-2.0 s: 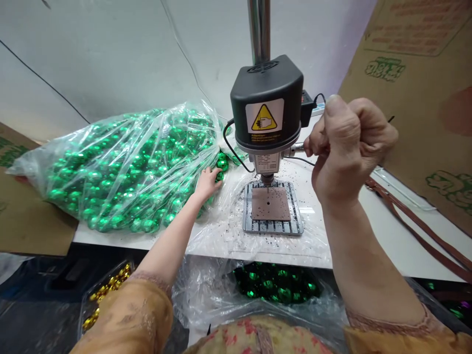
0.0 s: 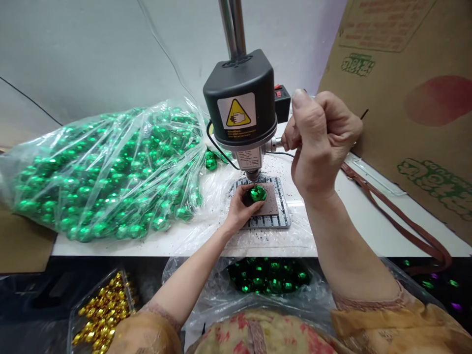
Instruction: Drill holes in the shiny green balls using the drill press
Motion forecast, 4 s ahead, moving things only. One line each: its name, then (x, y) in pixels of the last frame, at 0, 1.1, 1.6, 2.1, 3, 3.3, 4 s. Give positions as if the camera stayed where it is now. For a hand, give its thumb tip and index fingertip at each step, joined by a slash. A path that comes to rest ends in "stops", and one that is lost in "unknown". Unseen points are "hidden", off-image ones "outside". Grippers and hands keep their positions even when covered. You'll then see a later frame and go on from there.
shiny green ball: (258, 194) (258, 195) (258, 195) (253, 206) hidden hidden hidden
shiny green ball: (211, 162) (211, 162) (211, 162) (211, 162) (208, 159) (212, 164) (247, 192)
left hand: (265, 202)/(254, 187) (265, 202)/(254, 187) (265, 202)/(254, 188) (262, 214)/(251, 200) (212, 169)/(218, 163) (214, 162)/(214, 156) (251, 195)/(246, 183)
right hand: (294, 87)/(308, 140) (292, 155)/(307, 183) (289, 168)/(307, 190) (290, 83)/(308, 136) (292, 102)/(305, 148) (293, 103)/(306, 148) (297, 115)/(292, 145)

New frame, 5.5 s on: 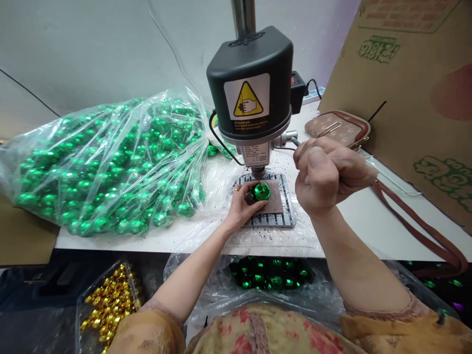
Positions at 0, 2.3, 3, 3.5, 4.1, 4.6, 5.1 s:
shiny green ball: hidden hidden (245, 185) (243, 189) (253, 188) (261, 192) (262, 192)
drill press feed lever: (296, 144) (289, 132) (294, 136) (298, 137) (301, 135) (299, 136) (296, 139)
right hand: (309, 151)/(321, 182) (319, 82)/(322, 138) (324, 80)/(325, 140) (328, 82)/(324, 141) (330, 85)/(324, 144) (326, 88)/(327, 143) (318, 130)/(324, 172)

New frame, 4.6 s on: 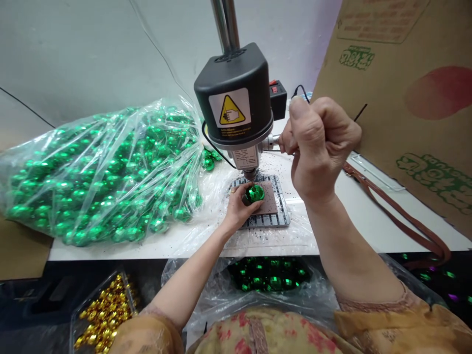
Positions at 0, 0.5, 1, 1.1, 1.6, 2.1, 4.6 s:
left hand: (261, 200)/(254, 184) (262, 201)/(254, 184) (263, 200)/(254, 184) (263, 200)/(254, 184) (262, 201)/(252, 187) (239, 216)/(240, 207) (354, 296)/(350, 288)
right hand: (292, 101)/(305, 146) (293, 135)/(306, 172) (289, 153)/(306, 182) (288, 156)/(306, 184) (288, 114)/(303, 159) (287, 100)/(307, 147) unknown

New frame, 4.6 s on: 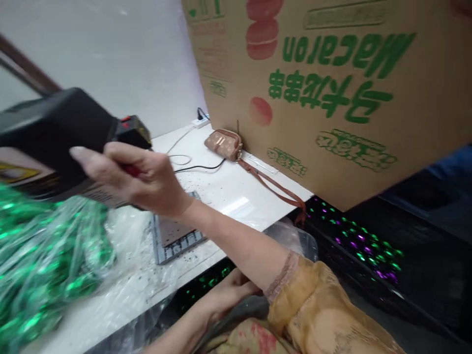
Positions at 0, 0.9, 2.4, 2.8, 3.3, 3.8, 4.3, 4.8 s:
drill press feed lever: hidden (100, 187) (109, 186) (111, 189) (109, 188) stops
large clear plastic bag of green balls: (44, 261) (44, 261) outside outside outside outside outside outside
left hand: (261, 275)/(265, 268) (25, 248)/outside outside outside outside (94, 274)/(74, 265) (50, 293)/(53, 275) (133, 256)/(124, 248)

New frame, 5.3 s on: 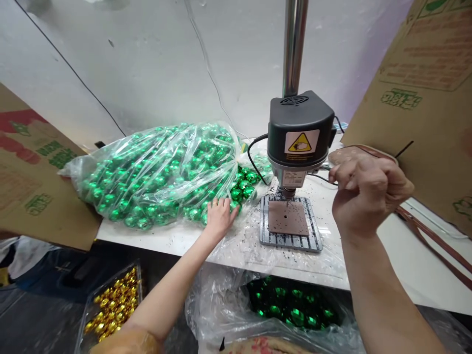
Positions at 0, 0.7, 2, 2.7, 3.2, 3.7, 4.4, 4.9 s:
shiny green ball: hidden (246, 190) (282, 204) (288, 212) stops
left hand: (237, 207)/(232, 205) (251, 186)/(249, 182) (287, 211)/(278, 196) (296, 220)/(286, 203) stops
right hand: (353, 163)/(356, 191) (355, 161)/(356, 191) (359, 161)/(356, 192) (358, 115)/(365, 156) (352, 150)/(356, 187) (353, 158)/(360, 192) (348, 175)/(357, 204) (338, 190)/(353, 213)

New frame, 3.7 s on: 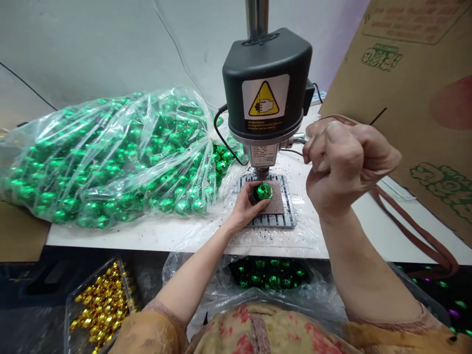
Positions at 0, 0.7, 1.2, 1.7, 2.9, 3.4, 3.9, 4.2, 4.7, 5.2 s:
shiny green ball: (264, 192) (264, 192) (264, 192) (261, 210) hidden hidden hidden hidden hidden hidden
shiny green ball: hidden hidden hidden hidden (231, 183) (255, 191) (259, 192) (263, 192) stops
left hand: (271, 199)/(261, 185) (271, 199)/(261, 185) (270, 199)/(261, 184) (270, 218)/(257, 201) (237, 188)/(231, 170) (258, 194)/(255, 180) (266, 198)/(261, 183) (271, 199)/(262, 182) stops
right hand: (331, 125)/(335, 170) (323, 150)/(331, 184) (311, 170)/(325, 194) (340, 78)/(347, 132) (341, 97)/(337, 151) (343, 95)/(338, 150) (334, 85)/(340, 141) (351, 53)/(344, 130) (331, 131)/(335, 174) (320, 153)/(332, 188)

